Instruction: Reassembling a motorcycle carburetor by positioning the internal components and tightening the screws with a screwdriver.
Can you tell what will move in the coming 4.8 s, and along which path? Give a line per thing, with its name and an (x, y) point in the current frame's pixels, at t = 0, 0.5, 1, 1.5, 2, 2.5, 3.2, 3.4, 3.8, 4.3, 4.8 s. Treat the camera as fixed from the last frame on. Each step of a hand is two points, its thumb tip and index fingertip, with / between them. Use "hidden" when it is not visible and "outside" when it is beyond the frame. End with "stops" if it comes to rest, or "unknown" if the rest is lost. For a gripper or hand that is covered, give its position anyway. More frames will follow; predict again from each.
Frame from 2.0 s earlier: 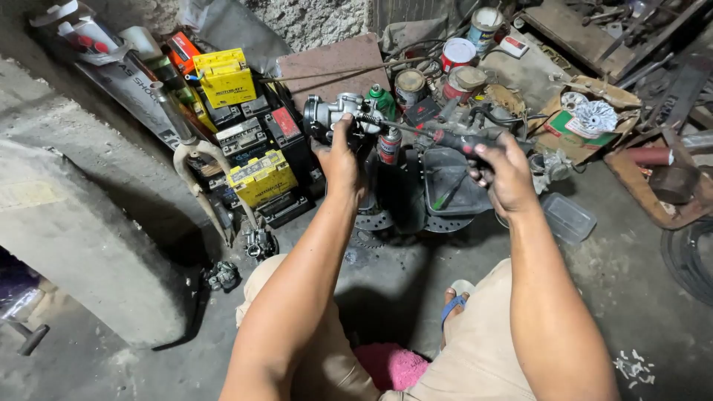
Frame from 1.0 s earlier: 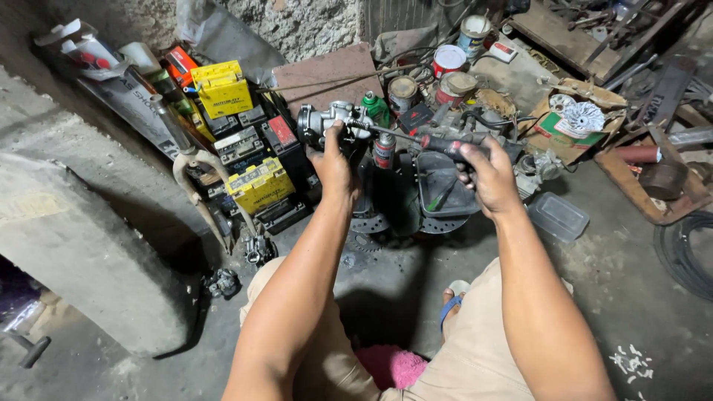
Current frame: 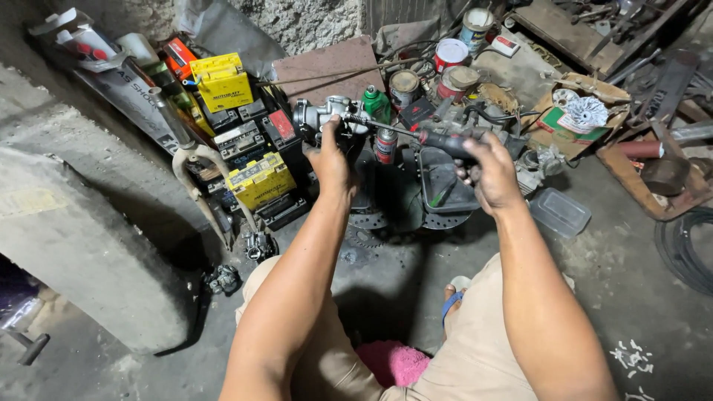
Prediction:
left hand: (336, 119)/(312, 136) (336, 117)/(310, 132) (346, 113)/(321, 125) (344, 120)/(319, 132) (345, 116)/(317, 128) (347, 114)/(320, 126) (343, 114)/(316, 124) (345, 113)/(314, 126) (345, 117)/(319, 125) (346, 112)/(319, 117) (345, 112)/(314, 124)
right hand: (466, 132)/(461, 135) (466, 133)/(460, 151) (478, 141)/(467, 163) (473, 138)/(463, 159) (473, 136)/(465, 159) (476, 141)/(469, 160) (465, 146)/(462, 149) (469, 142)/(464, 152) (463, 145)/(463, 145) (467, 148)/(469, 143) (465, 141)/(466, 150)

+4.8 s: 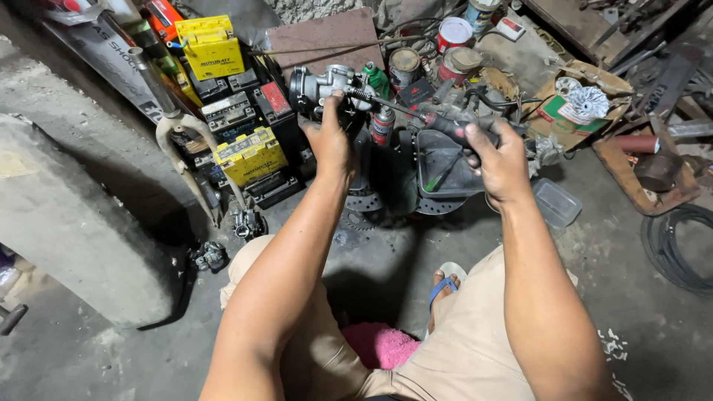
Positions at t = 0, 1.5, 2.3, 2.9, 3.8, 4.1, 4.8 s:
right hand: (468, 123)/(469, 132) (482, 121)/(472, 144) (470, 124)/(467, 127) (466, 122)/(463, 128) (461, 130)/(465, 125) (473, 121)/(470, 144) (471, 123)/(456, 165)

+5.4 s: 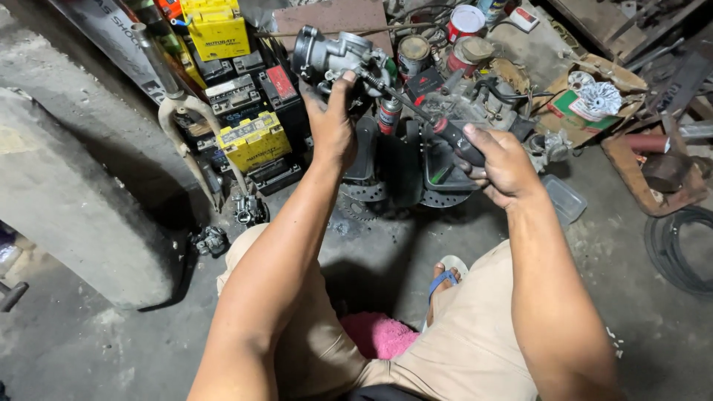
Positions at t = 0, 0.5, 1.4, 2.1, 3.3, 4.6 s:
silver motorcycle carburetor: (340, 60) (334, 61) (342, 60) (340, 60) (338, 67) (324, 63)
red and black screwdriver: (440, 125) (437, 118) (434, 134) (434, 131) (436, 127) (427, 117)
left hand: (345, 75)/(310, 61) (338, 73)/(315, 67) (348, 76)/(309, 62) (346, 77)/(299, 61) (344, 79)/(307, 69) (330, 74)/(301, 67)
right hand: (468, 127)/(464, 145) (452, 134)/(464, 122) (453, 131)/(446, 156) (460, 125)/(454, 151) (467, 126)/(467, 144) (474, 131)/(476, 137)

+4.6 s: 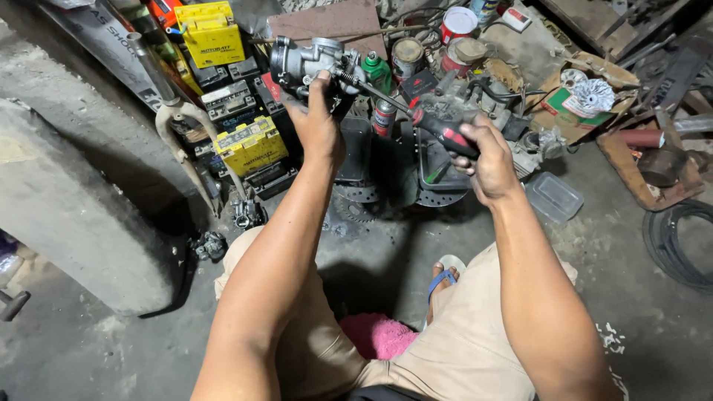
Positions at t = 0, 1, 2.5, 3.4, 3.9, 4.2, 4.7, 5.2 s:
left hand: (321, 76)/(293, 71) (322, 79)/(289, 71) (327, 81)/(294, 76) (329, 83)/(292, 79) (329, 82)/(290, 82) (328, 84)/(293, 79) (325, 83)/(288, 82) (335, 83)/(300, 83)
right hand: (465, 128)/(468, 134) (470, 121)/(461, 128) (471, 127)/(470, 121) (474, 113)/(460, 137) (477, 111)/(466, 138) (480, 106)/(474, 133) (469, 116)/(451, 145) (477, 106)/(462, 135)

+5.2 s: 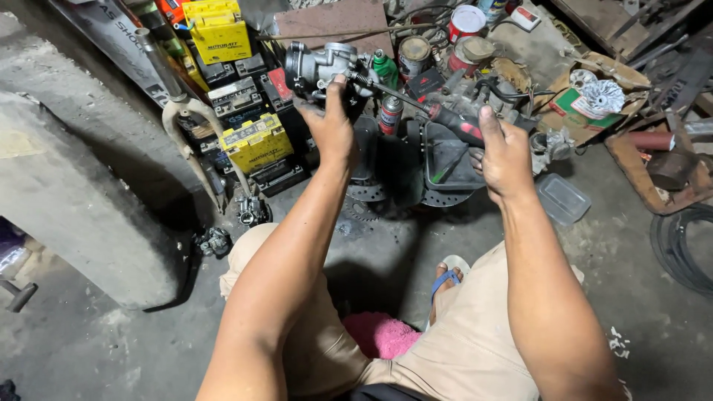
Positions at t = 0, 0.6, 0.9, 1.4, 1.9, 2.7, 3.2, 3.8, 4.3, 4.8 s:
right hand: (486, 105)/(470, 135) (482, 105)/(462, 138) (478, 120)/(478, 115) (476, 125)/(478, 116) (473, 129)/(474, 120) (487, 114)/(471, 144) (487, 108)/(473, 140) (477, 109)/(467, 133) (486, 106)/(468, 133) (489, 107)/(472, 134)

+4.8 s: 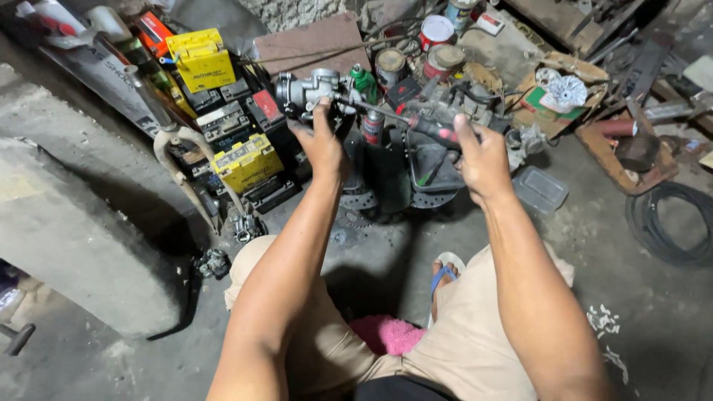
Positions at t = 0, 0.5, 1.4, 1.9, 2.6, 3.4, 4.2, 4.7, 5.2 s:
silver motorcycle carburetor: (315, 95) (303, 90) (301, 88) (304, 91) (301, 96) (309, 92) (301, 93) (309, 91) (311, 90)
red and black screwdriver: (414, 124) (404, 110) (403, 112) (408, 115) (404, 119) (413, 122) (409, 113) stops
left hand: (328, 98)/(295, 104) (317, 93)/(285, 105) (308, 96)/(276, 100) (315, 96)/(281, 103) (314, 97)/(281, 109) (319, 100)/(286, 105) (307, 102)/(281, 100) (315, 103)/(291, 99) (322, 98)/(293, 104)
right hand: (459, 113)/(447, 138) (450, 107)/(446, 117) (439, 117)/(444, 108) (447, 122)/(446, 115) (444, 126)/(445, 123) (461, 112)/(449, 137) (453, 121)/(452, 116) (452, 126)/(458, 119) (451, 120)/(453, 114)

